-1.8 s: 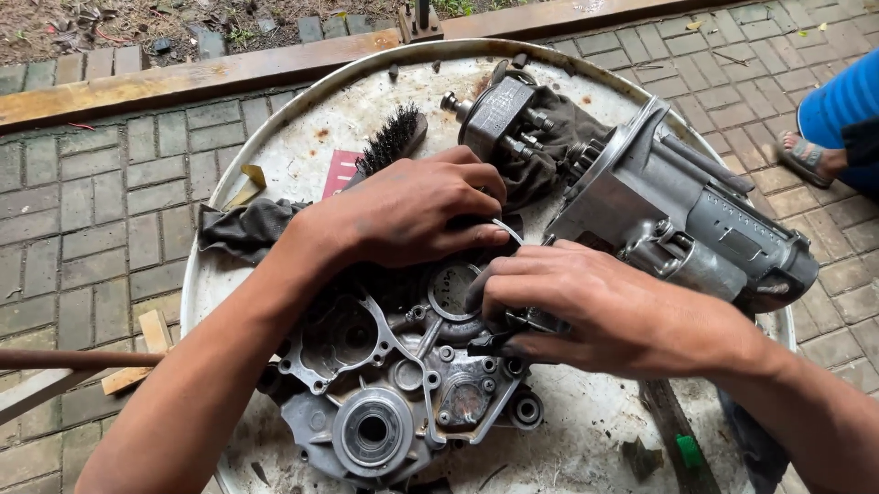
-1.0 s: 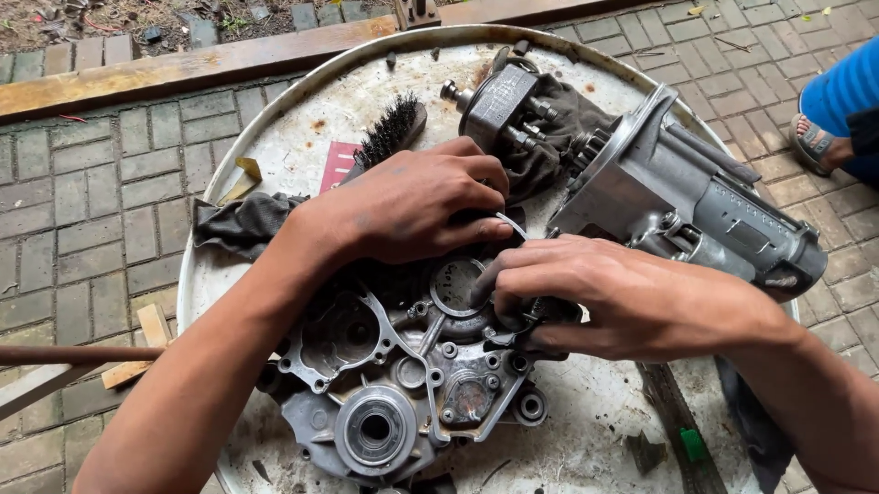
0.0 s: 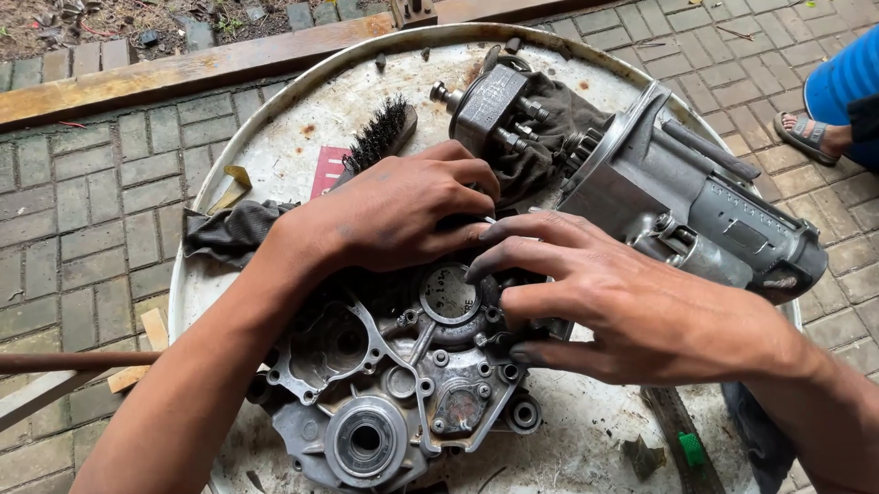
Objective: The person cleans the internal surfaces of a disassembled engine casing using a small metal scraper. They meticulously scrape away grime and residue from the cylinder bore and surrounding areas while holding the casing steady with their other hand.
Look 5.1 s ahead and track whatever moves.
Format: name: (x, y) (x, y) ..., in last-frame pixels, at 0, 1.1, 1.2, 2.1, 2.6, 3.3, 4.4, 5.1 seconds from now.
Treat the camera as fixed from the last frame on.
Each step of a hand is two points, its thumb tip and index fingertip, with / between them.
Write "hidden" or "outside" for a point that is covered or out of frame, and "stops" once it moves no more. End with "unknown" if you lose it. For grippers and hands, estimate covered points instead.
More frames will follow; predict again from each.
small dark folded piece of sandpaper: (514, 336) (507, 306) (505, 318) (530, 338) (515, 339) (514, 341) (530, 340) (520, 335)
right hand: (510, 364)/(521, 339) (525, 303)/(519, 295) (531, 321)/(537, 313) (527, 368)/(508, 350) (502, 350)/(498, 347) (505, 351)/(512, 349) (513, 357)/(540, 341) (508, 347)/(499, 337)

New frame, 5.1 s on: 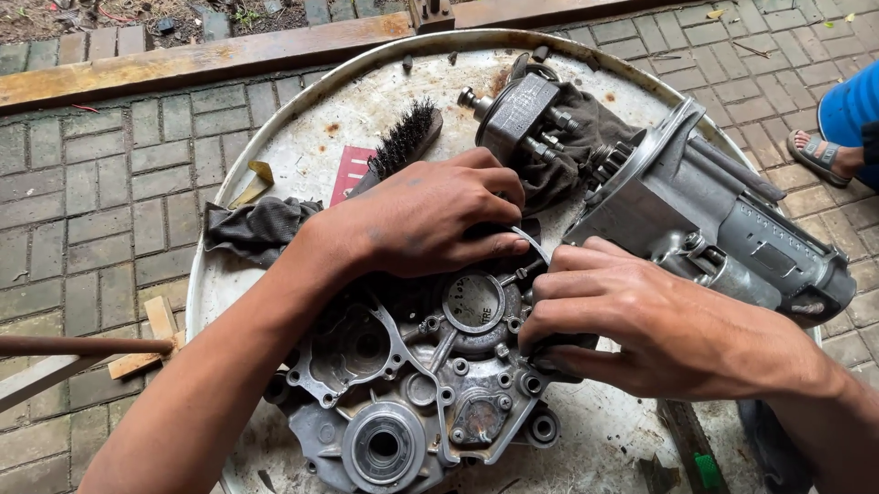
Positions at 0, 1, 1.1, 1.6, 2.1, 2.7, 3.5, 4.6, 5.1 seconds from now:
small dark folded piece of sandpaper: (549, 349) hidden hidden (541, 354) (524, 350) (536, 366) (526, 362) (533, 357) (530, 353)
left hand: (529, 255)/(496, 242) (532, 257)/(505, 242) (533, 258)/(506, 240) (530, 260)/(499, 243) (526, 257)/(505, 241) (529, 257)/(499, 243) (533, 256)/(497, 244) (529, 256)/(514, 235) (526, 252)/(513, 231)
right hand: (537, 360)/(526, 349) (531, 349)/(513, 354) (512, 368)/(503, 356) (531, 375)/(516, 355) (521, 373)/(524, 351) (522, 380)/(513, 375) (511, 389)/(519, 375) (522, 382)/(545, 369) (533, 374)/(498, 335)

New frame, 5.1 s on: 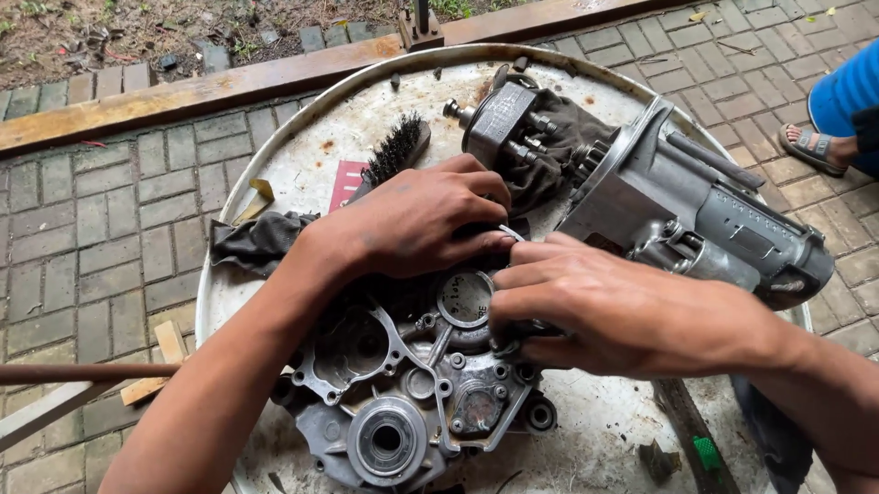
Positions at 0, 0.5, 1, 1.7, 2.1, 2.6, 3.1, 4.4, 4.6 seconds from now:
small dark folded piece of sandpaper: (516, 338) (522, 339) (529, 341) (536, 345) (533, 315) (536, 339) (522, 341) (527, 341) (517, 340)
left hand: (512, 247)/(501, 229) (510, 247)/(490, 238) (513, 249)/(500, 231) (514, 250)/(502, 228) (514, 249)/(502, 230) (514, 251)/(499, 232) (516, 251)/(489, 237) stops
right hand: (520, 357)/(486, 323) (514, 365)/(526, 354) (519, 368)/(536, 362) (521, 366)/(550, 355) (532, 328)/(523, 315) (526, 356)/(552, 344) (509, 359)/(537, 339) (521, 363)/(547, 347) (505, 357)/(529, 339)

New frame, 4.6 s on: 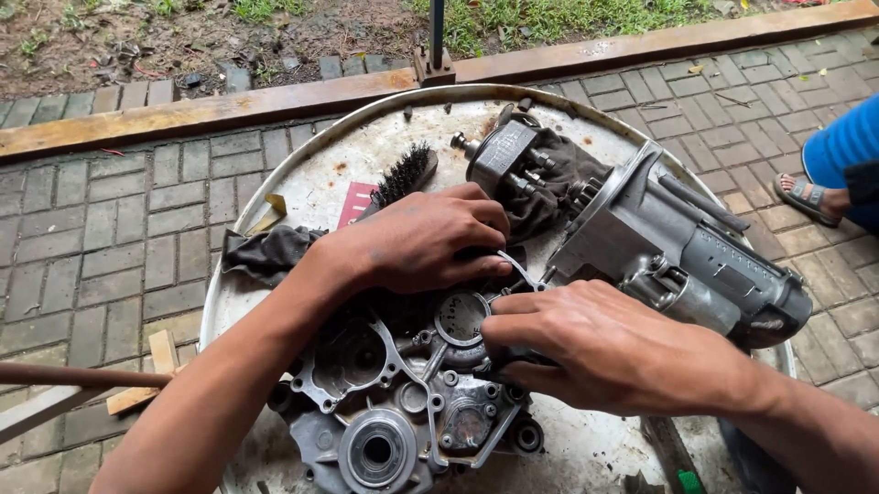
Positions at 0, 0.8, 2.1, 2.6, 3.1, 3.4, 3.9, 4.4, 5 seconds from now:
small dark folded piece of sandpaper: (508, 358) (514, 358) (525, 361) (516, 359) (527, 361) (534, 357) (516, 359) (529, 359) (537, 312)
right hand: (496, 374)/(520, 358) (503, 377)/(536, 367) (520, 380)/(532, 370) (512, 372)/(540, 364) (509, 381)/(533, 365) (528, 381)/(535, 355) (509, 382)/(534, 364) (520, 384)/(541, 361) (551, 317)/(532, 293)

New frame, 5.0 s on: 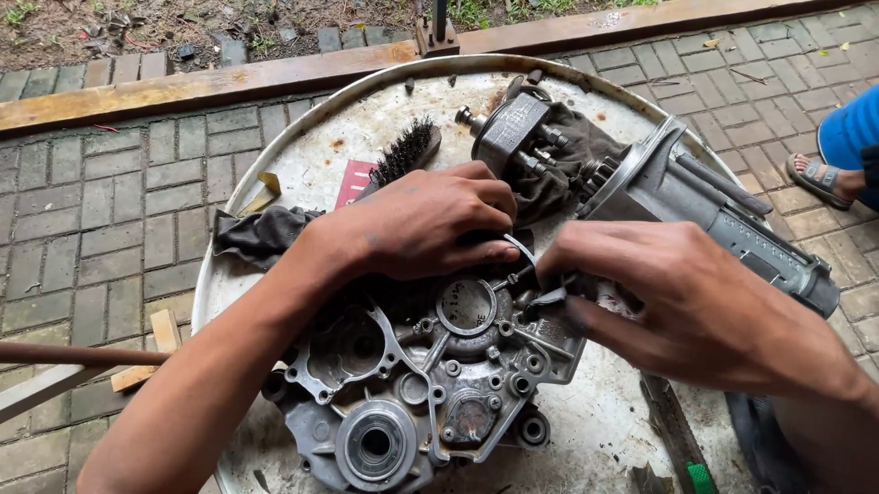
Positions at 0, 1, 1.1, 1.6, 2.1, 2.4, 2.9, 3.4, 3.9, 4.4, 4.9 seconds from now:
small dark folded piece of sandpaper: (548, 301) (540, 349) (539, 350) (544, 360) (550, 374) (536, 362) (540, 369) (536, 352) (527, 348) (518, 335) (527, 352)
right hand: (562, 307)/(542, 281) (589, 385)/(522, 364) (583, 370)/(522, 365) (556, 368)/(548, 376) (574, 413)/(563, 381) (558, 395)/(548, 379) (575, 428)/(540, 388) (519, 374)/(494, 346) (514, 374)/(480, 327) (528, 348)/(515, 321) (505, 378)/(508, 354)

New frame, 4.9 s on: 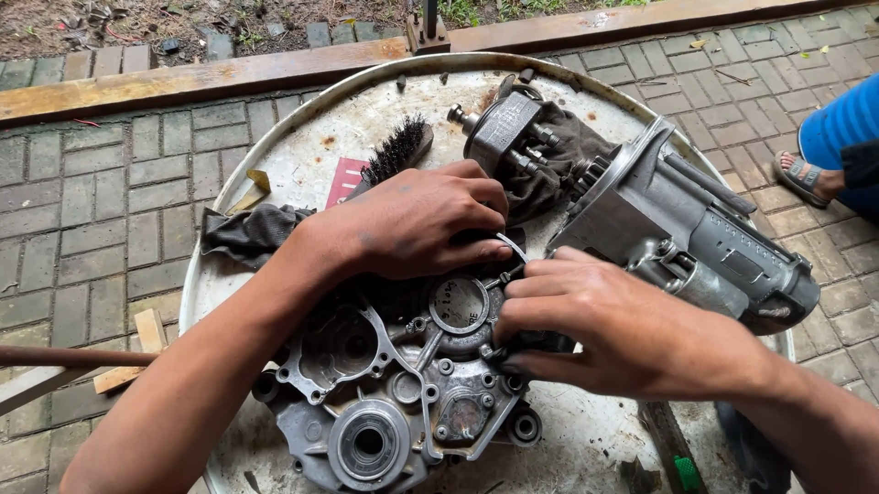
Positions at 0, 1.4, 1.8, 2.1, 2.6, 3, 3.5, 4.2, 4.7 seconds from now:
small dark folded piece of sandpaper: (522, 346) (532, 348) (534, 351) (538, 349) (518, 350) (529, 353) (512, 349) (506, 355) (528, 359)
right hand: (500, 372)/(503, 348) (518, 379)/(522, 352) (510, 377)/(527, 358) (522, 380)/(532, 357) (502, 371)/(521, 348) (513, 378)/(525, 358) (502, 370)/(510, 352) (499, 367)/(516, 354) (521, 379)/(520, 362)

